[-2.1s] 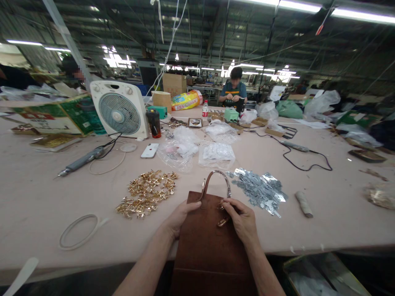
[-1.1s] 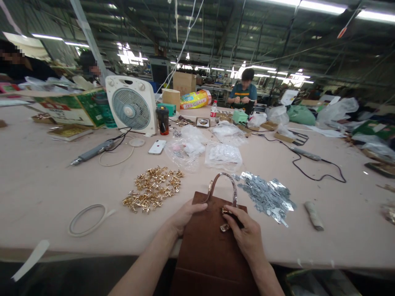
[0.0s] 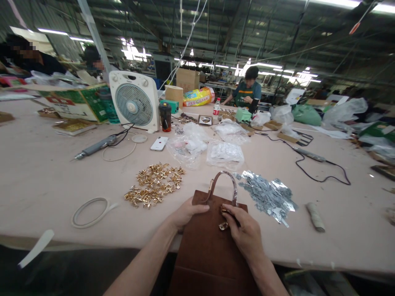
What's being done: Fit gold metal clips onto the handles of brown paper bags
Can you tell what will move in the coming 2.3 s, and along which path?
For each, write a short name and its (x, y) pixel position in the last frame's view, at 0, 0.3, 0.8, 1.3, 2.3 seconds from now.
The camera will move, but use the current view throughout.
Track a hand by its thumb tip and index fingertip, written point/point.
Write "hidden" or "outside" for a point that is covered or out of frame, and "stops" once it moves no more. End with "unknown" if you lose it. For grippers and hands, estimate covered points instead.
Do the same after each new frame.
brown bag with handles: (210, 243) (211, 243) (211, 242) (211, 244) (208, 233)
left hand: (211, 210)/(217, 201) (212, 210)/(217, 202) (211, 209)/(216, 202) (211, 212)/(216, 204) (210, 212)/(201, 208)
right hand: (228, 215)/(223, 207) (227, 215)/(221, 208) (224, 212)/(221, 210) (222, 211)/(219, 211) (219, 220)/(220, 213)

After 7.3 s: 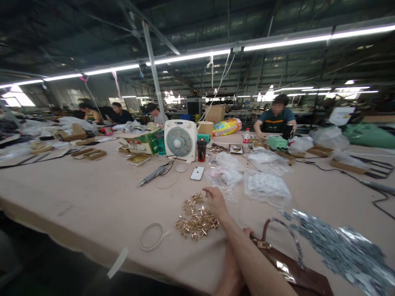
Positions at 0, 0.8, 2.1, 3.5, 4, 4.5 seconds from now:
brown bag with handles: (293, 278) outside outside hidden hidden (310, 295)
gold metal clip: (204, 192) (282, 241) (250, 240) hidden hidden hidden
gold metal clip: hidden hidden hidden hidden (193, 193) (252, 202)
left hand: (256, 243)/(254, 237) (248, 228)/(247, 224) (246, 230)/(251, 230) unknown
right hand: (207, 192)/(202, 190) (286, 246)/(284, 241) (251, 242)/(249, 241) (196, 202)/(191, 205) (194, 197)/(191, 196) (250, 206)/(256, 202)

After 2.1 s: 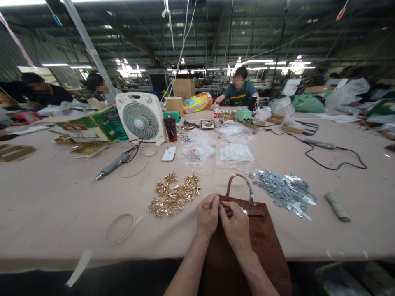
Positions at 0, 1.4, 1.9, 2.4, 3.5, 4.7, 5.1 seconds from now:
brown bag with handles: (246, 247) hidden hidden (265, 235) (261, 252) (256, 256) (256, 256)
gold metal clip: hidden hidden (163, 176) (219, 171) (265, 218) (270, 215) (268, 215)
right hand: (221, 206)/(220, 205) (168, 184)/(163, 188) (164, 179)/(161, 179) (217, 176)/(224, 170) (268, 221)/(262, 216) (272, 219)/(270, 215) (270, 220)/(268, 215)

